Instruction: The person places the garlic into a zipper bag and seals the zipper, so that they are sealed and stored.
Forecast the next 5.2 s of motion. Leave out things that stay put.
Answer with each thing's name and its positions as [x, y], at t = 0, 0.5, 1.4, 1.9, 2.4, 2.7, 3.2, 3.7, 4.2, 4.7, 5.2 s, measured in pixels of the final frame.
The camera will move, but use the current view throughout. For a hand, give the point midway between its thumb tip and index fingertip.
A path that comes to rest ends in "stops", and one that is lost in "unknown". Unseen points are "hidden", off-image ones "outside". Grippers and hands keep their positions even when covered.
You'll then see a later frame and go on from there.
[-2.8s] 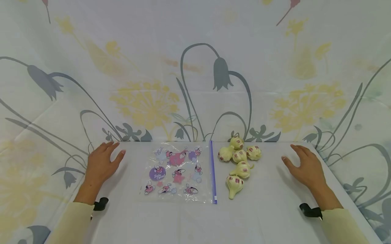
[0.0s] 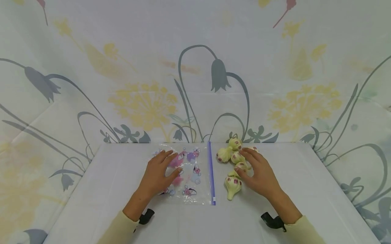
clear printed zipper bag with purple zip: [177, 175] [177, 175] [176, 175] [174, 176] [173, 177] [172, 177] stops
left hand: [181, 162] [192, 168] [193, 180] unknown
right hand: [239, 160] [231, 165] [220, 175] [212, 185] [207, 193] [206, 195] [206, 196] [205, 193] stops

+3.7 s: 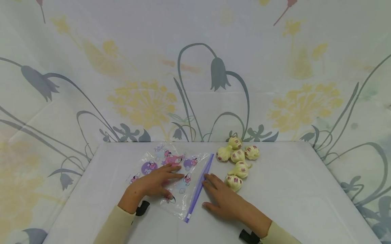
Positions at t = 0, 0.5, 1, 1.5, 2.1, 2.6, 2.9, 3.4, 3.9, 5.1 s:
left hand: [180, 186] [195, 190] [202, 202] [198, 199] [193, 203] [193, 207] [195, 207] stops
right hand: [205, 192] [204, 192] [205, 192] [205, 192] [205, 191] [205, 192] [205, 191] [205, 192] [205, 193] [218, 180]

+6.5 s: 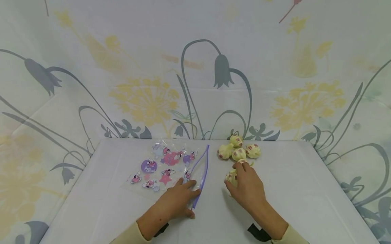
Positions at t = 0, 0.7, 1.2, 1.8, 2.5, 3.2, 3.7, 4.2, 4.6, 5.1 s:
pale garlic bulb with purple marks: [233, 178] [230, 182] [228, 184] [221, 183] [211, 174] [198, 172] [197, 169] [195, 166] [192, 162] [189, 159]
right hand: [231, 174] [227, 181] [225, 181] [218, 180] [208, 172] [199, 171] [198, 168] [197, 163] stops

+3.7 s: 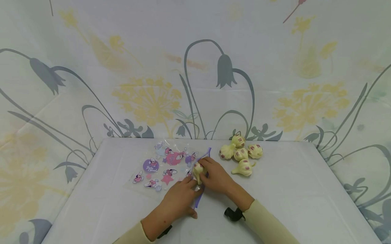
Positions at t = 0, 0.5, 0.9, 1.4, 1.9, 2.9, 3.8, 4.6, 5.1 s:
pale garlic bulb with purple marks: [199, 169] [197, 166] [194, 162] [191, 158] [190, 157] [189, 154] stops
right hand: [200, 167] [199, 163] [200, 161] [199, 162] [199, 162] [199, 171] [234, 169] [244, 169] [247, 168]

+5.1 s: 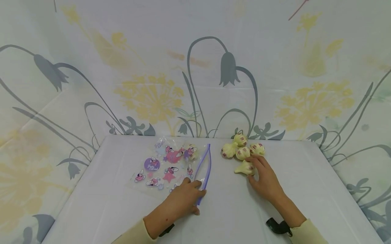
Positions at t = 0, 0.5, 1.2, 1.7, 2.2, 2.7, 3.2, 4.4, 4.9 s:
pale garlic bulb with purple marks: [247, 168] [247, 169] [239, 170] [230, 169] [221, 167] [212, 167] [207, 166] [195, 163] [189, 164]
right hand: [249, 167] [248, 168] [240, 169] [230, 168] [222, 167] [214, 167] [208, 166] [198, 164] [196, 162]

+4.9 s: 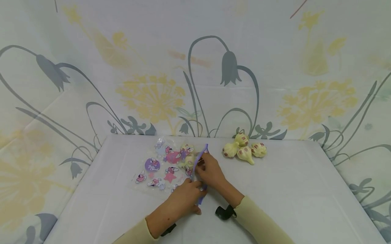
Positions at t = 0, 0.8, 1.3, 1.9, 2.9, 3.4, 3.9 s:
right hand: [198, 162] [193, 160] [195, 161] [205, 162] [237, 146] [241, 146] [241, 148]

